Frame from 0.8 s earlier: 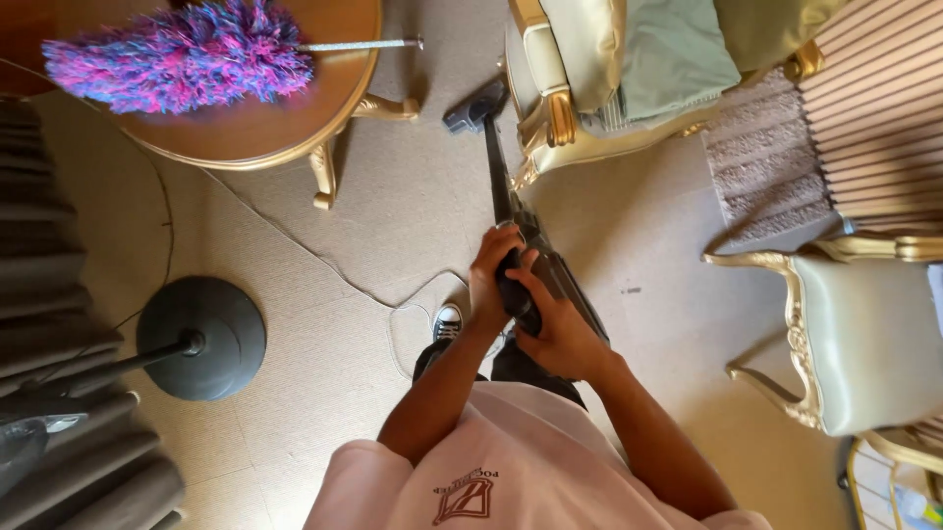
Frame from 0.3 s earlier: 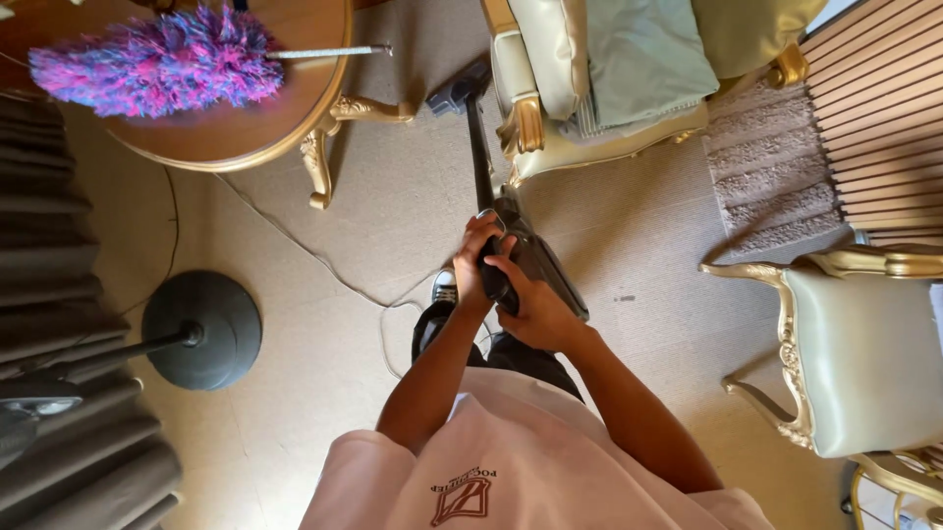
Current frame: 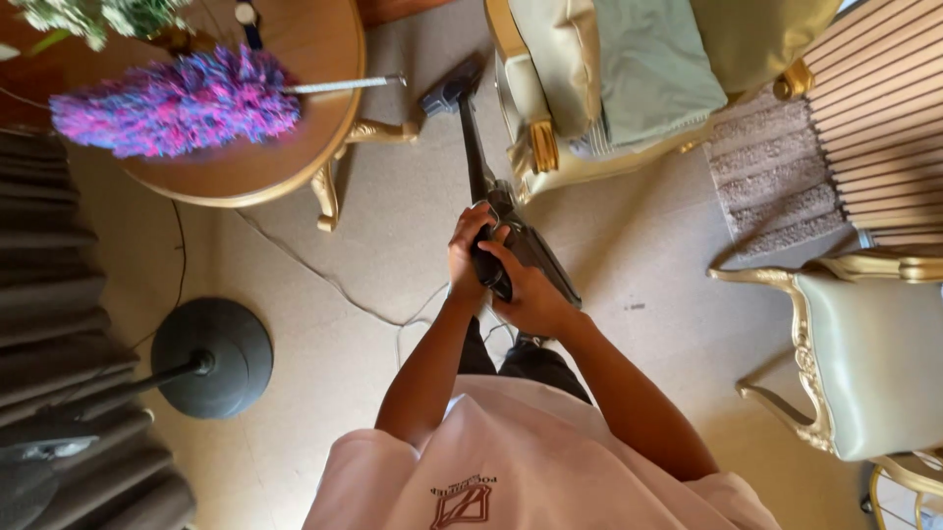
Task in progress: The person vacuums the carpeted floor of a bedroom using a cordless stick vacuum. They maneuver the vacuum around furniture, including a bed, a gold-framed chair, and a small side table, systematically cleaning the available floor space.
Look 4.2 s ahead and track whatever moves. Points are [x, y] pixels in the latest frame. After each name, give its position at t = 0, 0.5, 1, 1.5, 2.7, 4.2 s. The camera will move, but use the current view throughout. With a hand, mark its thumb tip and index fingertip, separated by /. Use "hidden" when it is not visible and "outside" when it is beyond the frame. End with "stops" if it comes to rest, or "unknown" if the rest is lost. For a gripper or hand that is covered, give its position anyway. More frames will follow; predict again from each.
black stick vacuum: [497, 203] [445, 156] [456, 174] [453, 136] [444, 176] [456, 178]
left hand: [507, 230]/[493, 225] [458, 178]/[443, 169] [480, 197]/[466, 190] [470, 164]/[457, 154] [469, 208]/[454, 203] [472, 220]/[463, 215]
right hand: [493, 303]/[481, 248] [430, 238]/[425, 180] [456, 267]/[470, 222] [456, 220]/[459, 185] [471, 276]/[462, 237] [447, 279]/[461, 256]

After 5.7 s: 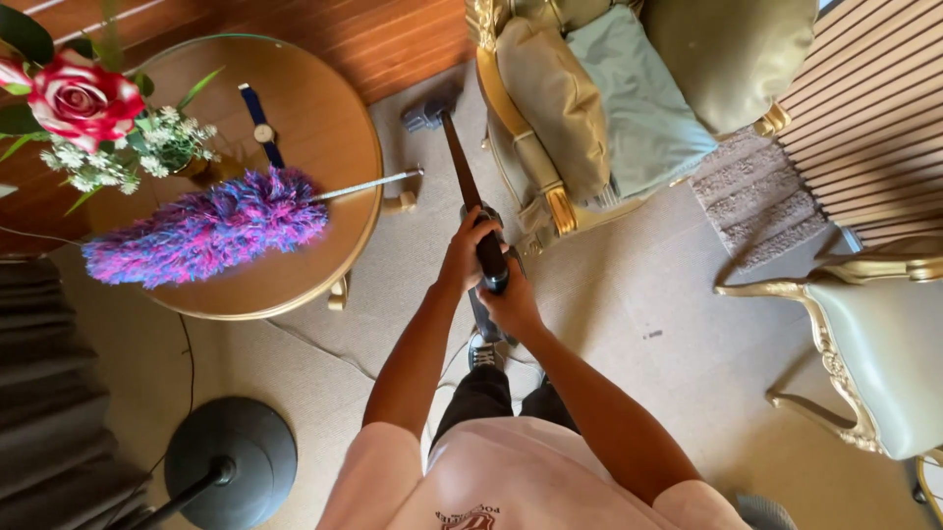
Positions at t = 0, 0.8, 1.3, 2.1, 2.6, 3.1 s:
black stick vacuum: [480, 221] [464, 203] [445, 204] [482, 228] [464, 202] [515, 275]
left hand: [510, 248]/[502, 229] [451, 257]/[455, 209] [418, 261]/[416, 225] [513, 270]/[480, 256] [486, 243]/[483, 254] [535, 331]/[534, 335]
right hand: [478, 293]/[493, 267] [464, 277]/[468, 257] [437, 279]/[441, 255] [494, 280]/[495, 258] [471, 247]/[469, 239] [518, 324]/[518, 326]

